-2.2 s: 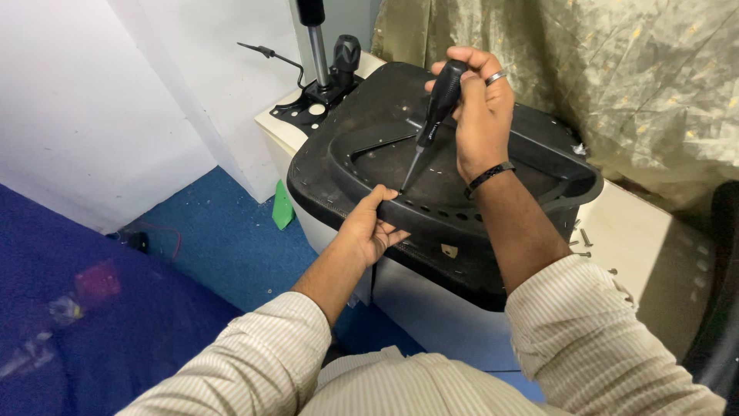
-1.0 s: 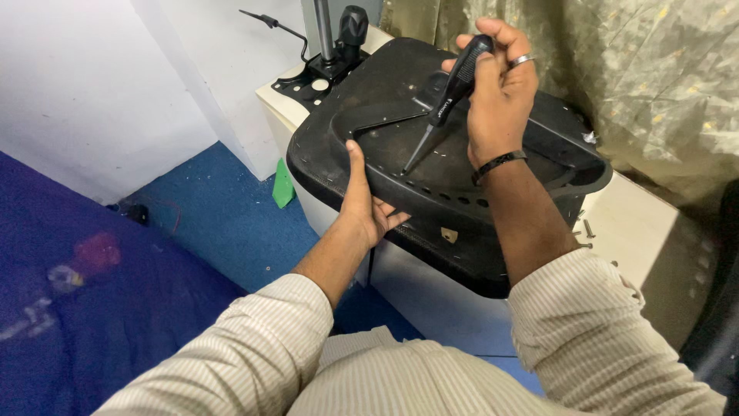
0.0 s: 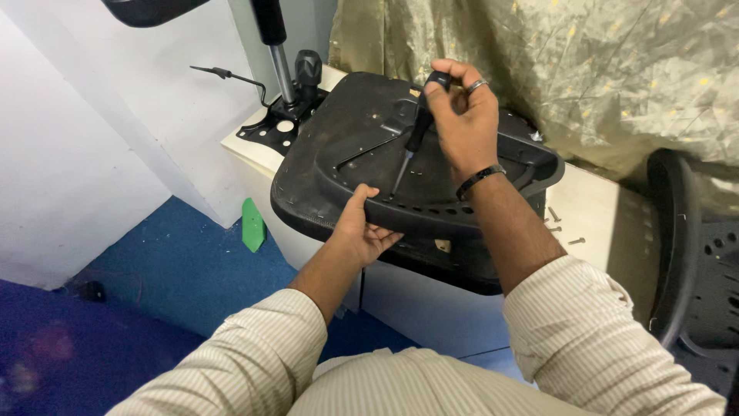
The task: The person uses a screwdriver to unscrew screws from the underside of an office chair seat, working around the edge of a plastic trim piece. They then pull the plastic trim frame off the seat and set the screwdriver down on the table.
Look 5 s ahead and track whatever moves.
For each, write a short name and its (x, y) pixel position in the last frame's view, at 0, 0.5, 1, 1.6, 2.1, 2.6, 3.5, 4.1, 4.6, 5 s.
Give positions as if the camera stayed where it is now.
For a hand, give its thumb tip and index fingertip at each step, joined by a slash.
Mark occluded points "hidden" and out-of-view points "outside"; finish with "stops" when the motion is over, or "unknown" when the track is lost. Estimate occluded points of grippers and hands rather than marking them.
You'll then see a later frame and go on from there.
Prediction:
black-handled screwdriver: (420, 129) (451, 104) (456, 108) (499, 98) (516, 84) (367, 186) (434, 139) (391, 128) (389, 131) (380, 129)
black plastic trim frame: (430, 220) (426, 218) (418, 216) (417, 215) (417, 215) (404, 223) (435, 230) (429, 231) stops
left hand: (375, 189)/(393, 203) (379, 187)/(395, 204) (376, 185)/(366, 219) (425, 165)/(426, 159) (354, 125)/(358, 118) (323, 146)/(330, 163) (352, 180)/(362, 189) stops
right hand: (428, 89)/(433, 68) (474, 58)/(482, 33) (477, 67)/(490, 45) (538, 56)/(557, 37) (505, 67)/(502, 59) (345, 211)/(355, 184) (440, 100)/(443, 68) (396, 89)/(414, 61) (389, 94)/(407, 65) (377, 89)/(395, 55)

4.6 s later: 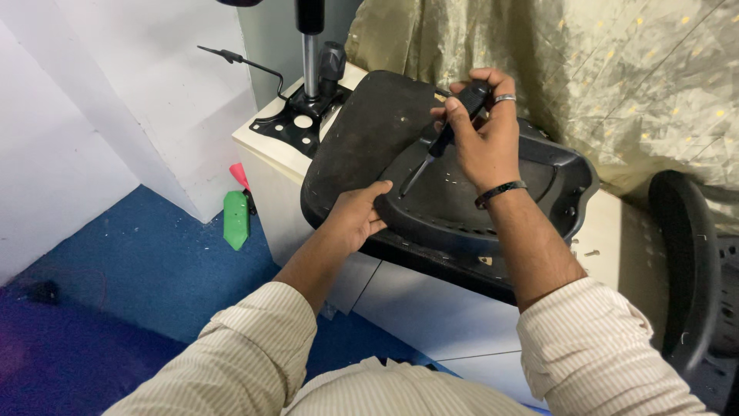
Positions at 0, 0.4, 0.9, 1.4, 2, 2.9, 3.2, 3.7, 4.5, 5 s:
black-handled screwdriver: (445, 138) (440, 135) (435, 133) (436, 135) (422, 134) (431, 139) stops
right hand: (452, 102)/(474, 76) (444, 96)/(468, 65) (433, 96)/(455, 66) (432, 97)/(459, 68) (421, 112)/(431, 63) (443, 85)/(451, 79) (454, 91)/(455, 72) (439, 93)/(443, 72) (439, 80)/(437, 78) (438, 87)/(443, 77)

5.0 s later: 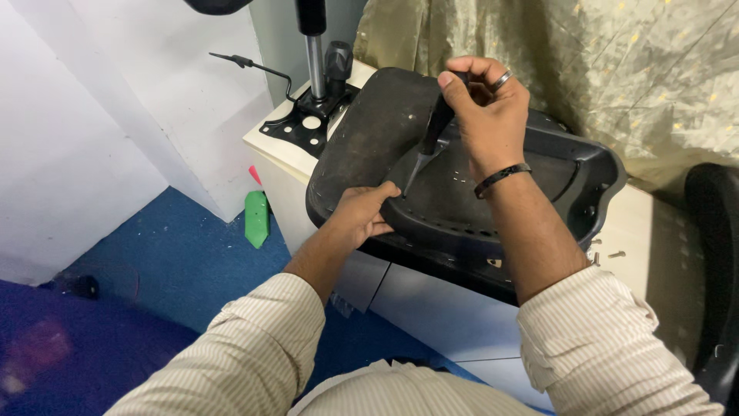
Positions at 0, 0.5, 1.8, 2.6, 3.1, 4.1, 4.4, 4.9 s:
left hand: (396, 189)/(394, 197) (398, 189)/(394, 198) (406, 189)/(406, 197) (406, 194)/(406, 197) (407, 193)/(407, 200) (405, 201)/(406, 208) (393, 180)/(403, 194) (398, 188)/(401, 198)
right hand: (443, 78)/(449, 67) (462, 70)/(451, 61) (475, 71)/(463, 57) (460, 76)/(473, 63) (460, 65)/(457, 58) (446, 77)/(448, 64) (445, 78)/(449, 64) (447, 74)/(457, 67)

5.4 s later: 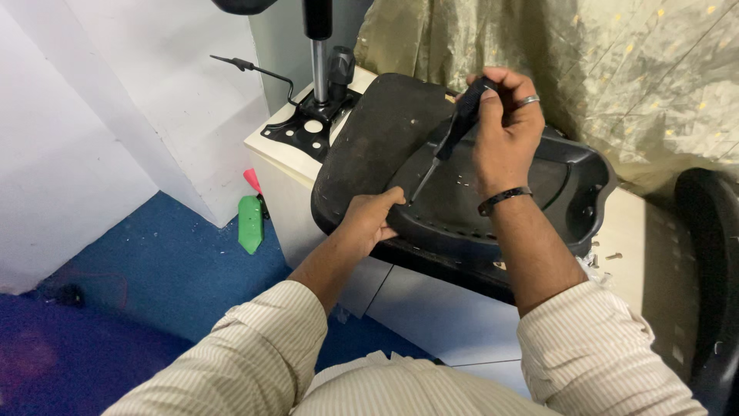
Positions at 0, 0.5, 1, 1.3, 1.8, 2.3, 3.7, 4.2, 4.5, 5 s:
black-handled screwdriver: (451, 138) (450, 140) (446, 139) (445, 141) (443, 143) (438, 144) (456, 152) (464, 212) (462, 213) (466, 157)
left hand: (401, 197)/(404, 204) (404, 199)/(403, 206) (403, 200)/(403, 207) (403, 201)/(402, 207) (401, 199)/(400, 206) (400, 198)/(400, 205) (400, 185)/(390, 202) (400, 182)/(396, 200) (398, 183)/(394, 201) (393, 183)/(389, 201)
right hand: (480, 92)/(485, 78) (465, 94)/(483, 80) (458, 97)/(478, 75) (458, 98)/(474, 78) (462, 99)/(470, 83) (455, 93)/(461, 88) (442, 157)/(439, 149) (405, 197)/(411, 196) (406, 193)/(414, 198) (449, 112)/(457, 94)

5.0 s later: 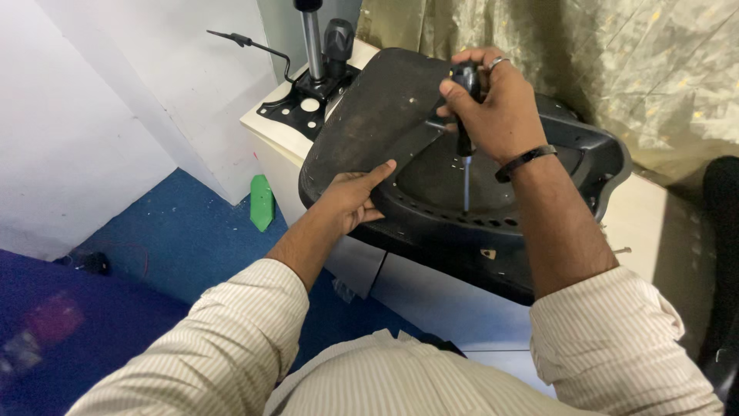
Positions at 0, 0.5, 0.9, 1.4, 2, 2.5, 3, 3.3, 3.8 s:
black-handled screwdriver: (464, 134) (439, 115) (437, 113) (429, 109) (426, 120) (431, 122) (428, 116) stops
right hand: (446, 85)/(456, 64) (447, 72)/(468, 49) (449, 73)/(461, 37) (444, 82)/(461, 25) (441, 74)/(447, 55) (461, 80)/(458, 53) (462, 77)/(463, 44) (469, 82)/(463, 45) (444, 72)/(457, 48)

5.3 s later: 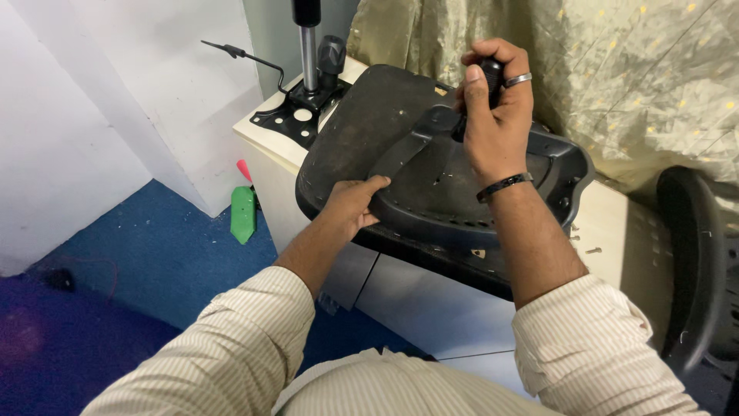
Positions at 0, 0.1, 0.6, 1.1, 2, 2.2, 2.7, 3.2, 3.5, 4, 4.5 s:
black-handled screwdriver: (471, 110) (477, 109) (535, 111) (577, 107) (478, 175) (500, 217) (525, 228) (542, 193) (524, 145) (485, 139) (471, 138)
black plastic trim frame: (455, 229) (455, 228) (467, 235) (467, 235) (451, 239) (454, 239) (473, 237) (503, 246) (513, 242) (501, 246) (501, 247)
left hand: (386, 178)/(385, 190) (386, 176)/(378, 186) (463, 176)/(460, 157) (466, 179)/(466, 172) (420, 154)/(390, 135) (415, 156)/(383, 145) (411, 151)/(410, 166) (425, 177)/(429, 193) (422, 181)/(435, 196) (418, 182)/(433, 201) (417, 189)/(430, 204)
right hand: (472, 69)/(477, 51) (481, 67)/(486, 56) (595, 55)/(608, 42) (638, 56)/(654, 41) (455, 195)/(457, 167) (437, 245)/(437, 203) (492, 249)/(464, 216) (527, 184)/(535, 158) (534, 113)/(571, 85) (492, 113)/(526, 78) (474, 117)/(504, 77)

